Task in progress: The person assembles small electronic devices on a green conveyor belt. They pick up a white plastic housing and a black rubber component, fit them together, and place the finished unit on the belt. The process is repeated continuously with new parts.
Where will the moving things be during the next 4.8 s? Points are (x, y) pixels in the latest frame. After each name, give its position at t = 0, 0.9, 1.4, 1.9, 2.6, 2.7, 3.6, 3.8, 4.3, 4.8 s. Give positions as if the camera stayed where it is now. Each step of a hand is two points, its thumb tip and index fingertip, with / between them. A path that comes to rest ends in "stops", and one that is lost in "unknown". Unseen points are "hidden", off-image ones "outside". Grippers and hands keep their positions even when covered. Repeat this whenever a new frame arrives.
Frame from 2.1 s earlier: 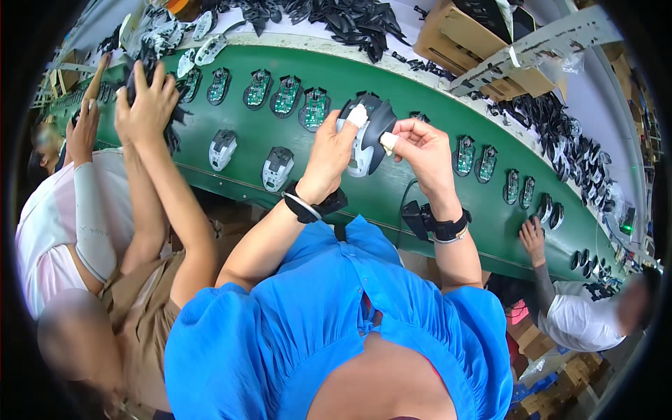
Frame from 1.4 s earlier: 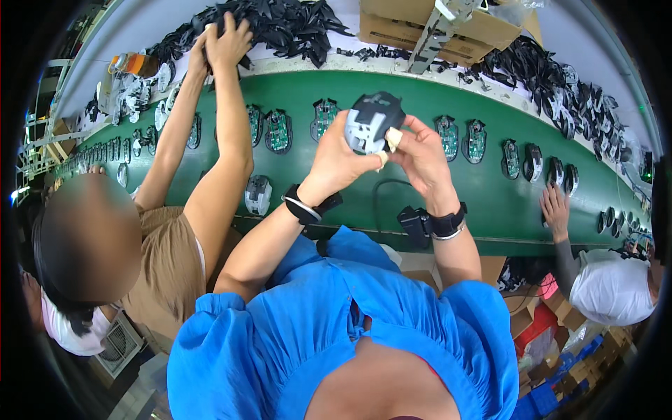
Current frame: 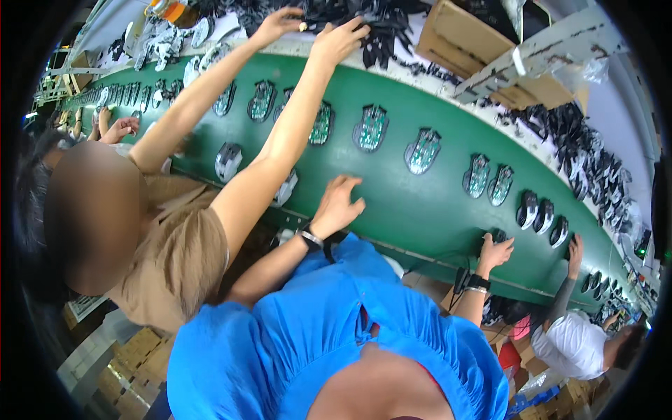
white and grey mouse housing: (286, 188) (289, 180) (307, 179) (325, 182) (326, 176) (338, 159) (416, 202) (474, 220) (474, 227) (473, 234)
black mouse side grip: hidden hidden (389, 186) (336, 180) (347, 172) (358, 155) (425, 203) (482, 223) hidden hidden
black mouse side grip: hidden hidden hidden hidden hidden hidden hidden hidden (365, 42) (366, 68)
left hand: (359, 202)/(359, 181) (296, 193)/(275, 176) (308, 177)/(302, 161) (311, 159)/(318, 153) (352, 209)/(326, 163) (357, 195)/(333, 151) (400, 234)/(407, 186) (391, 228)/(397, 183) (317, 188)/(318, 166) (235, 172)/(215, 156)
right hand: (489, 238)/(513, 241) (390, 109)/(396, 111) (389, 191)/(400, 180) (343, 182)/(345, 163) (354, 181)/(359, 146) (363, 170)/(370, 137) (397, 207)/(429, 186) (461, 214)/(487, 217) (368, 50)/(371, 35) (387, 74)/(380, 68)

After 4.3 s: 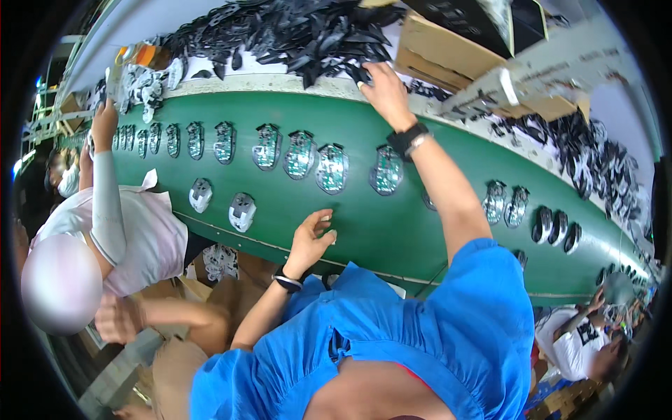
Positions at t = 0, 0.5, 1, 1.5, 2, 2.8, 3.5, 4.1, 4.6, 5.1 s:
white and grey mouse housing: (490, 250) (490, 257) (490, 264) stops
white and grey mouse housing: (242, 211) (244, 212) (252, 212) (300, 225) (303, 232) (326, 302) (382, 241) (461, 254) stops
white and grey mouse housing: (200, 195) (200, 195) (200, 195) (200, 195) (200, 195) (200, 195) (200, 195) (208, 193) (239, 183) (284, 211)
black mouse side grip: (360, 75) (366, 104) (368, 217) (331, 216) (320, 225) (338, 322) (394, 243) hidden hidden hidden
black mouse side grip: hidden hidden (352, 100) (352, 100) (352, 100) (352, 100) (352, 100) (352, 100) (348, 98) (305, 204)
left hand: (332, 235)/(330, 211) (246, 222)/(224, 208) (264, 218)/(239, 206) (289, 202)/(300, 197) (293, 207)/(305, 193) (320, 327)/(332, 271) (368, 263)/(374, 224) (216, 200)/(198, 185) (237, 170)/(241, 163) (276, 176)/(295, 175)
right hand: (365, 84)/(366, 66) (389, 110)/(381, 103) (370, 230)/(381, 220) (333, 233)/(339, 222) (320, 240)/(327, 225) (345, 310)/(333, 254) (381, 242)/(405, 224) (368, 138)/(368, 118) (352, 111)/(352, 103) (306, 215)/(309, 206)

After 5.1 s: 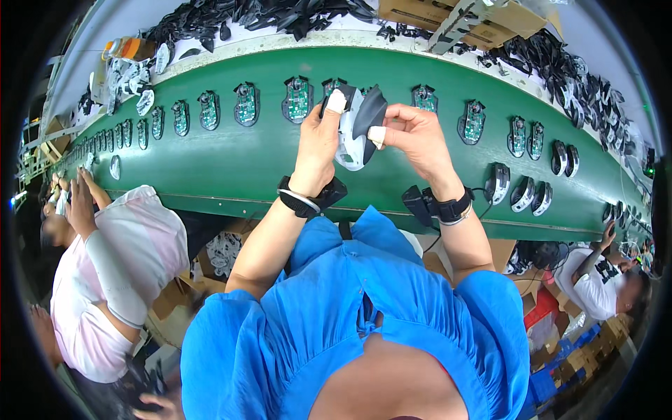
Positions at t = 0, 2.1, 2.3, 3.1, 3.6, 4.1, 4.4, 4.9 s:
white and grey mouse housing: (350, 128) (437, 159) (431, 177) (386, 161) (374, 150) (375, 150) (373, 156) (368, 152)
black mouse side grip: (370, 121) (438, 182) (443, 178) (392, 187) (389, 170) (391, 153) (392, 150) (385, 149)
left hand: (337, 94)/(347, 102) (425, 201)/(410, 138) (422, 205)/(411, 157) (396, 172)/(381, 150) (381, 145)/(366, 138) (373, 135)/(370, 132) (374, 144)/(368, 139) (382, 180)/(364, 140)
right hand: (373, 132)/(372, 124) (434, 193)/(433, 130) (421, 186)/(423, 150) (417, 155)/(408, 152) (393, 173)/(395, 165) (401, 153)/(400, 148) (397, 151)/(400, 149) (388, 155)/(388, 146)

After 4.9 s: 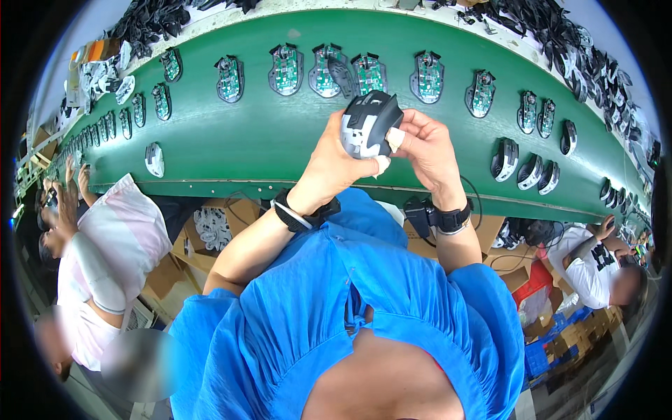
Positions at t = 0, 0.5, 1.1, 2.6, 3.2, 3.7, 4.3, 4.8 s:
white and grey mouse housing: (366, 126) (380, 172) (373, 231) (473, 174) stops
white and grey mouse housing: (154, 160) (154, 160) (154, 160) (185, 133) (189, 113) (182, 71) (163, 130) (153, 148)
black mouse side grip: (386, 124) (392, 197) (397, 281) hidden hidden hidden hidden hidden
black mouse side grip: hidden hidden hidden hidden outside (219, 56) (215, 106) (203, 108)
left hand: (384, 159)/(361, 112) (373, 217)/(370, 143) (379, 280)/(384, 209) (200, 139)/(175, 144) (194, 113)/(197, 108) (199, 56)/(214, 54) (178, 98)/(195, 89) (172, 106)/(192, 97)
right hand: (391, 130)/(390, 119) (397, 193)/(379, 126) (394, 291)/(388, 202) (305, 67)/(306, 49) outside (240, 52)/(239, 35) (216, 116)/(218, 97) (205, 120)/(212, 94)

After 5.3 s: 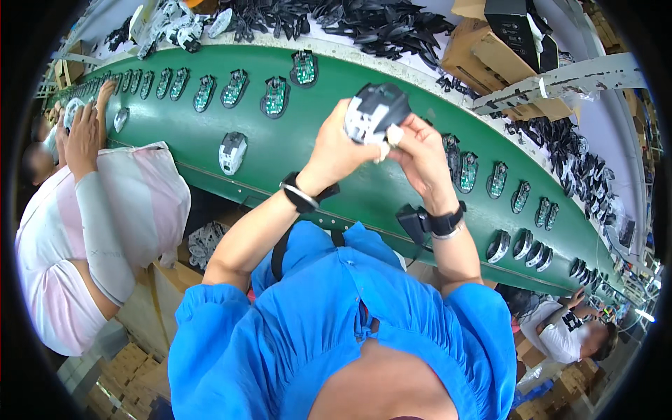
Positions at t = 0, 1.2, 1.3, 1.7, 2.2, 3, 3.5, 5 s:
white and grey mouse housing: (373, 114) (447, 217) (444, 215) (437, 201) (444, 218) stops
white and grey mouse housing: hidden hidden hidden (184, 35) (186, 26) (328, 145) (303, 157) (349, 186)
white mouse housing: hidden hidden hidden (195, 29) (197, 17) (339, 138) stops
black mouse side grip: (394, 115) (456, 221) (452, 219) (445, 207) hidden hidden hidden hidden
black mouse side grip: hidden hidden hidden hidden hidden (404, 44) (393, 98) (375, 192)
left hand: (382, 152)/(370, 108) (216, 51)/(194, 36) (212, 47)/(192, 30) (208, 41)/(189, 37) (199, 36)/(190, 38) (322, 171)/(339, 140) (308, 170)/(294, 143) (339, 199)/(347, 150)
right hand: (396, 130)/(395, 111) (441, 220)/(469, 223) (436, 219)/(466, 217) (430, 210)/(459, 194) (403, 135)/(417, 114) (402, 49)/(399, 37) (399, 107)/(398, 93) (375, 207)/(379, 200)

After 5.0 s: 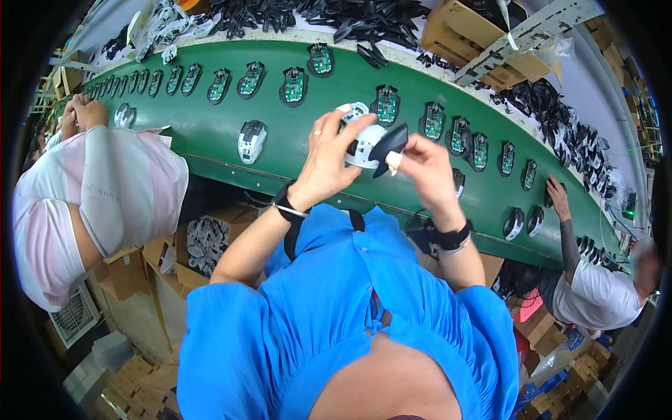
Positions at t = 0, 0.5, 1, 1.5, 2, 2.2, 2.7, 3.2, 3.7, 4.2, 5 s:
white and grey mouse housing: (364, 146) (348, 137) (366, 138) (359, 124) (353, 199) (329, 117) (275, 97) (272, 69) (312, 79) (310, 101) (284, 111)
black mouse side grip: (390, 147) (402, 147) (382, 134) (377, 122) (369, 215) (336, 130) (271, 111) (266, 82) (302, 95) (293, 123) hidden
black mouse side grip: hidden hidden hidden hidden hidden hidden (274, 26) (309, 33) (331, 73) (327, 104) (297, 124)
left hand: (356, 161)/(361, 112) (349, 120)/(350, 119) (355, 108)/(363, 119) (372, 159)/(357, 121) (356, 232)/(356, 160) (328, 156)/(325, 101) (270, 98)/(281, 94) (252, 67)/(274, 65) (278, 63)/(315, 65) (328, 123)/(307, 87) (279, 126)/(280, 97)
right hand: (391, 160)/(394, 154) (400, 152)/(405, 150) (385, 142)/(389, 136) (379, 132)/(379, 125) (357, 224)/(347, 155) (329, 149)/(323, 96) (271, 22)/(284, 18) (313, 33)/(310, 32) (332, 78)/(339, 60) (332, 122)/(342, 72) (304, 136)/(320, 86)

